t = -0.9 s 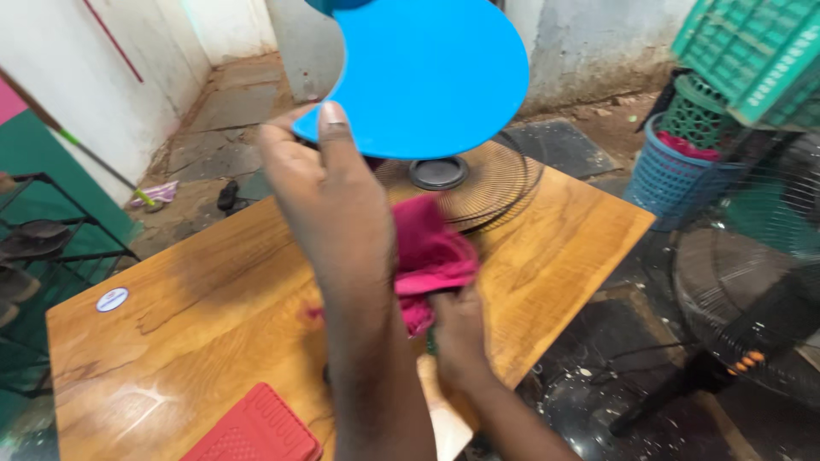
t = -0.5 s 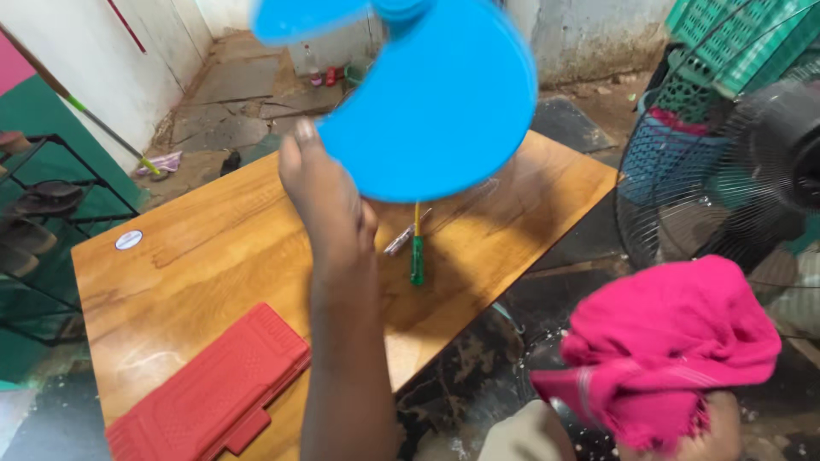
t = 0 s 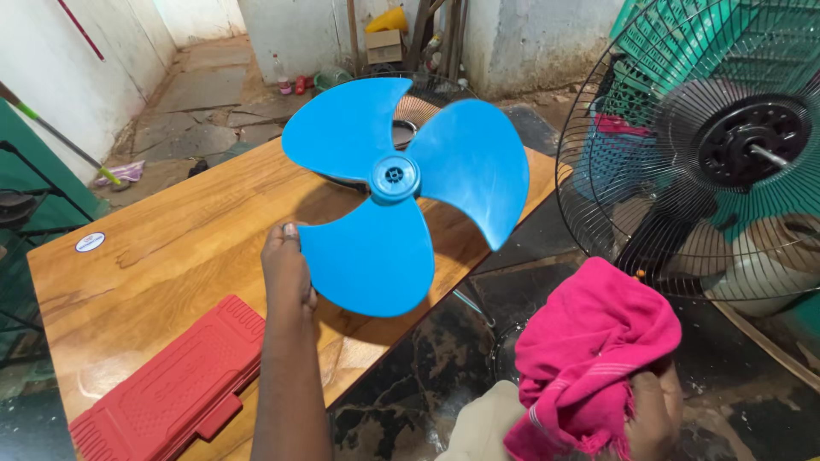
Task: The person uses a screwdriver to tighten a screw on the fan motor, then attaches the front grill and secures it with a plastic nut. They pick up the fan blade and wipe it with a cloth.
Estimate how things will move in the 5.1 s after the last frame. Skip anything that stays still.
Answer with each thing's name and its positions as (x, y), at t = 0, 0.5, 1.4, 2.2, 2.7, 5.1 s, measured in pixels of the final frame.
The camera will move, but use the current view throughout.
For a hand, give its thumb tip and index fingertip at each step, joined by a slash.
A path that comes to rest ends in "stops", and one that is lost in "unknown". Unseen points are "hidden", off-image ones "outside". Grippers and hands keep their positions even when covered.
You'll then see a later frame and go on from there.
blue three-blade fan propeller: (395, 179) (441, 219) (441, 224) (441, 222) (438, 219) (171, 203)
pink cloth: (592, 352) (378, 221) (384, 243) (524, 217) (515, 237) (112, 258)
left hand: (289, 223)/(308, 226) (331, 218)/(348, 225) (335, 214)/(356, 229) (336, 212)/(351, 233) (332, 217)/(352, 230) (59, 230)/(39, 212)
right hand: (640, 364)/(637, 319) (390, 239)/(392, 213) (380, 282)/(385, 241) (518, 240)/(529, 216) (503, 276)/(499, 250) (618, 389)/(628, 381)

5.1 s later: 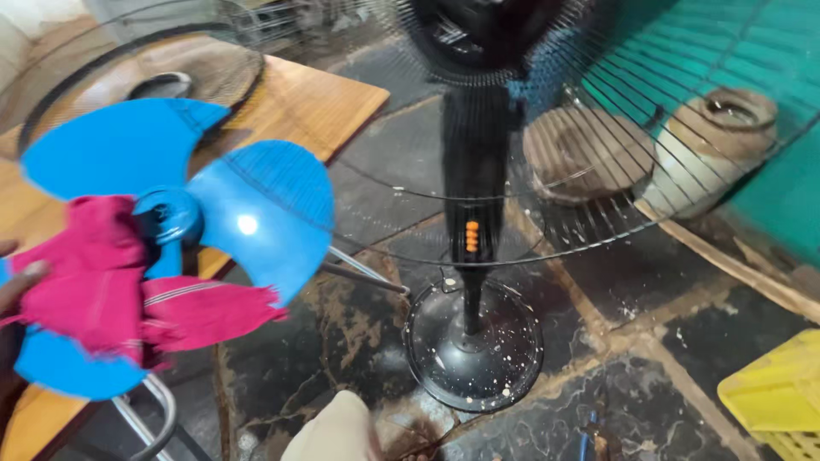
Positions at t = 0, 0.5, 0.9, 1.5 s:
blue three-blade fan propeller: (169, 218) (360, 205) (440, 205) (491, 218)
pink cloth: (109, 288) (324, 251) (398, 245) (453, 261)
wooden-handled hammer: hidden (619, 364) (490, 295) (565, 153)
left hand: (41, 264)/(15, 243) (268, 239)/(241, 222) (352, 235)/(326, 221) (393, 245)/(369, 229)
right hand: (676, 396)/(685, 386) (638, 424)/(642, 404) (503, 355)/(518, 326) (557, 188)/(576, 192)

